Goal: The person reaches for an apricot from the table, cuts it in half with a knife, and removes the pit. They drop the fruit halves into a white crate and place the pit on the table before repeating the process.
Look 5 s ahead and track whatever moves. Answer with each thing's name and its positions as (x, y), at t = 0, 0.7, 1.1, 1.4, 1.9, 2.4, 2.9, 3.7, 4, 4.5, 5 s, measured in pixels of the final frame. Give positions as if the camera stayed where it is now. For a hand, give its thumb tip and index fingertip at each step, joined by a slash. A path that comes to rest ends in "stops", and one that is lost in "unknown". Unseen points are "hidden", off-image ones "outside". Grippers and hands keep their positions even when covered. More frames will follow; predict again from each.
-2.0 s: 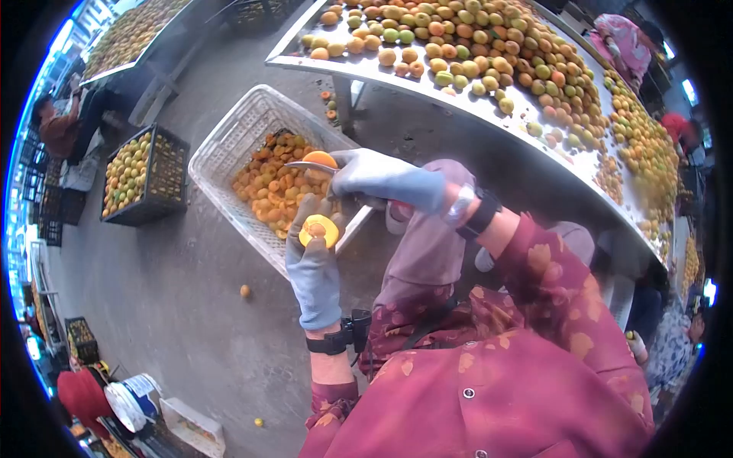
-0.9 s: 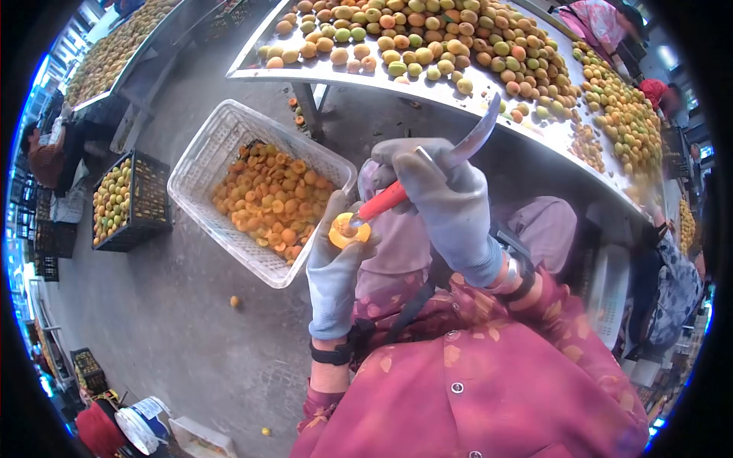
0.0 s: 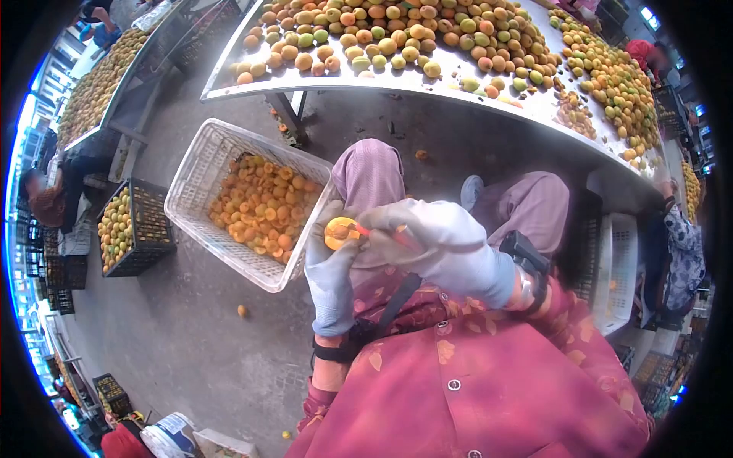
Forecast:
curved knife with red handle: (407, 235) (431, 215) (427, 208) (455, 201) (460, 190) (464, 183) (487, 184) (489, 212) (489, 213) (482, 218) (472, 226)
apricot half: (341, 234) (344, 236) (355, 234) (367, 234) (416, 212) (448, 207) (458, 200) (444, 186) (446, 191) (454, 202) (443, 213)
brown apricot pit: (340, 231) (343, 234) (356, 233) (368, 232) hidden hidden hidden (444, 184) (447, 189) (456, 200) hidden
left hand: (354, 239)/(335, 207) (349, 242)/(340, 211) (362, 241)/(358, 207) (369, 239)/(368, 208) (425, 213)/(427, 189) (444, 218)/(452, 164) (459, 208)/(463, 166) (456, 196)/(439, 157) (456, 202)/(441, 160) (462, 202)/(455, 172) (451, 211)/(453, 197)
right hand: (378, 243)/(373, 225) (397, 210)/(387, 209) (420, 199)/(400, 204) (429, 192)/(418, 198) (419, 203)/(422, 205) (457, 193)/(448, 198) (470, 186)/(465, 193) (486, 210)/(480, 228) (487, 212)/(479, 234) (477, 212)/(471, 246) (459, 226)/(452, 237)

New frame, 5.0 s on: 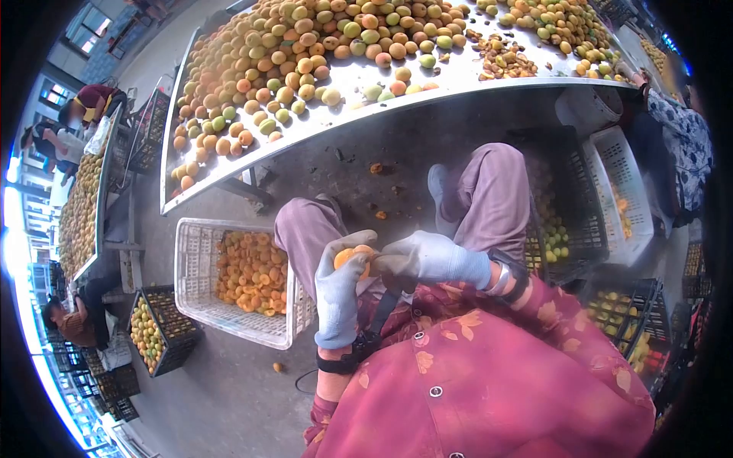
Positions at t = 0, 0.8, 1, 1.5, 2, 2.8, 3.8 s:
curved knife with red handle: (395, 255) (393, 194) (403, 166) (406, 130) (504, 144) (500, 145) (476, 205)
apricot half: (354, 260) (361, 245) (371, 232) (358, 208) (235, 252) hidden hidden
left hand: (359, 257)/(362, 238) (376, 236)/(368, 217) (376, 227)/(373, 191) (374, 204)/(364, 174) (232, 254)/(214, 250) (291, 87)/(279, 88) (307, 150)/(303, 126)
right hand: (374, 266)/(384, 270) (377, 213)/(375, 216) (381, 184)/(372, 183) (380, 137)/(368, 139) (494, 123)/(477, 127) (491, 129)/(473, 138) (462, 176)/(443, 174)

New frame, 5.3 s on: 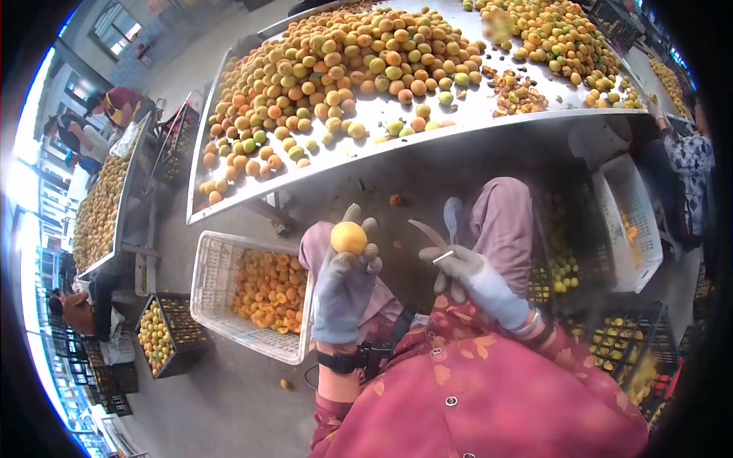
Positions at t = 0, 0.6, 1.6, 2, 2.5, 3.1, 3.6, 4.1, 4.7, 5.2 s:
curved knife with red handle: (444, 247) (433, 253) (385, 252) (383, 250) (386, 260) (411, 259) (435, 258) stops
whole yellow apricot: (348, 238) (360, 255) (369, 266) (372, 269) (382, 272) (395, 296) (368, 272) hidden hidden (353, 278)
left hand: (346, 256)/(348, 213) (378, 264)/(354, 226) (381, 274)/(359, 240) (382, 277)/(364, 244) (383, 288)/(368, 256) (404, 314)/(398, 281) (387, 283)/(367, 240) unknown
right hand: (443, 259)/(428, 257) (433, 260)/(416, 264) (393, 263)/(379, 230) (384, 266)/(377, 232) (384, 275)/(369, 233) (399, 302)/(372, 257) (444, 256)/(408, 245) (429, 259)/(404, 262) (428, 260)/(406, 270) (429, 261)/(408, 273)

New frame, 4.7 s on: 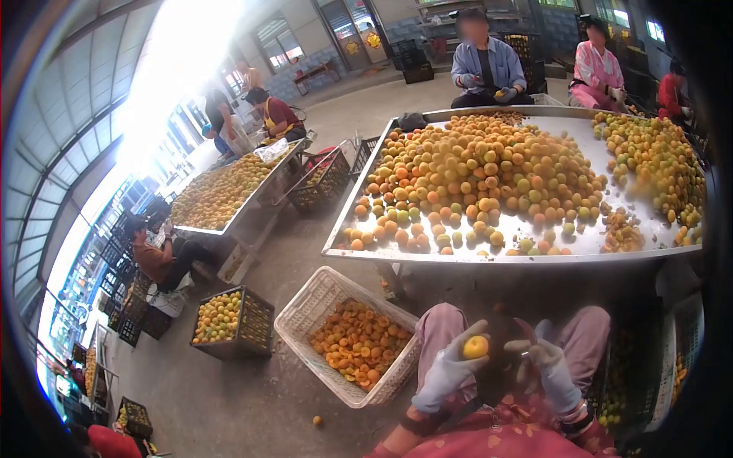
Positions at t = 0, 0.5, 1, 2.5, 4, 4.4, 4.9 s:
curved knife with red handle: (535, 346) (534, 347) (532, 347) (522, 351) (511, 367) (506, 373) (507, 366)
whole yellow apricot: hidden (473, 347) (472, 346) (465, 345) (476, 364) (478, 365) (480, 359)
right hand: (535, 344)/(514, 350) (533, 346)/(514, 353) (530, 348)/(513, 355) (522, 355)/(509, 350) (508, 377)/(510, 365) (498, 381)/(512, 377) (503, 375)/(509, 364)

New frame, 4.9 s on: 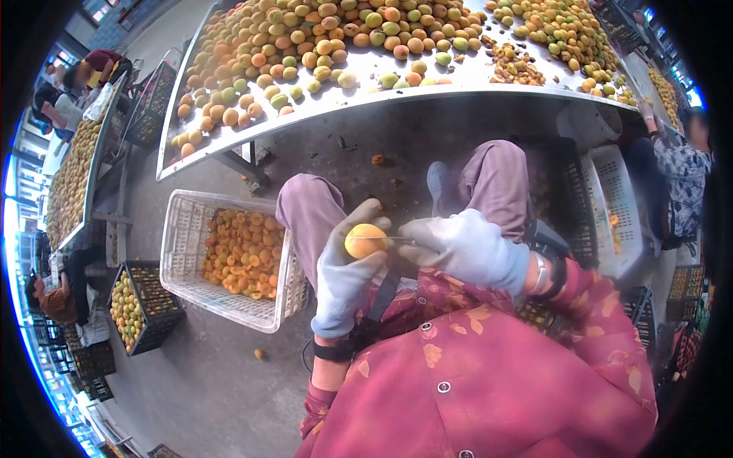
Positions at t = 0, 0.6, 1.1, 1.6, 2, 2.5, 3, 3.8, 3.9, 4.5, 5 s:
whole yellow apricot: (365, 242) (364, 236) (369, 237) (368, 228) (369, 230) (365, 232) (351, 231) (355, 233) (358, 231) (366, 231) (366, 230)
left hand: (386, 255)/(366, 205) (373, 245)/(370, 201) (391, 246)/(374, 208) (385, 239)/(370, 197) (388, 238)/(377, 205) (383, 239)/(376, 204) (364, 241)/(353, 202) (364, 244)/(355, 203) (360, 246)/(363, 205) (371, 233)/(370, 208) (378, 231)/(375, 207)
right hand: (409, 256)/(412, 237) (393, 257)/(409, 247) (405, 258)/(420, 244) (395, 250)/(407, 237) (407, 250)/(405, 234) (396, 250)/(392, 224) (403, 248)/(392, 226) (396, 262)/(399, 243) (394, 263)/(403, 250) (395, 252)/(408, 240) (396, 251)/(402, 235)

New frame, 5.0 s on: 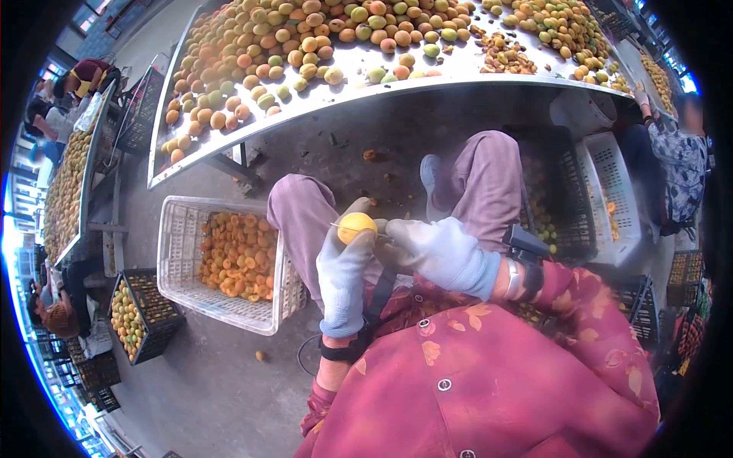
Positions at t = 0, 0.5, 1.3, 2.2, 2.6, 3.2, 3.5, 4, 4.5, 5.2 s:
curved knife with red handle: (388, 236) (384, 241) (381, 249) (381, 263) (387, 266) (391, 249) (399, 247) (395, 256) (391, 250) (390, 256)
whole yellow apricot: (356, 230) (353, 234) (369, 247) (373, 258) (377, 262) (370, 247) (364, 245) (367, 245) (371, 244) (371, 250)
left hand: (368, 231)/(365, 206) (357, 232)/(362, 214) (389, 244)/(369, 236) (396, 254)/(374, 249) (397, 257)/(376, 251) (384, 251)/(379, 239) (375, 241)/(368, 226) (356, 245)/(389, 231) (379, 243)/(385, 236) (382, 250)/(383, 229)
right hand: (388, 250)/(393, 234) (379, 250)/(369, 211) (382, 255)/(357, 230) (389, 266)/(369, 242) (395, 270)/(368, 249) (394, 266)/(372, 219) (398, 264)/(374, 213) (396, 268)/(376, 208) (394, 269)/(381, 207) (395, 268)/(374, 210)

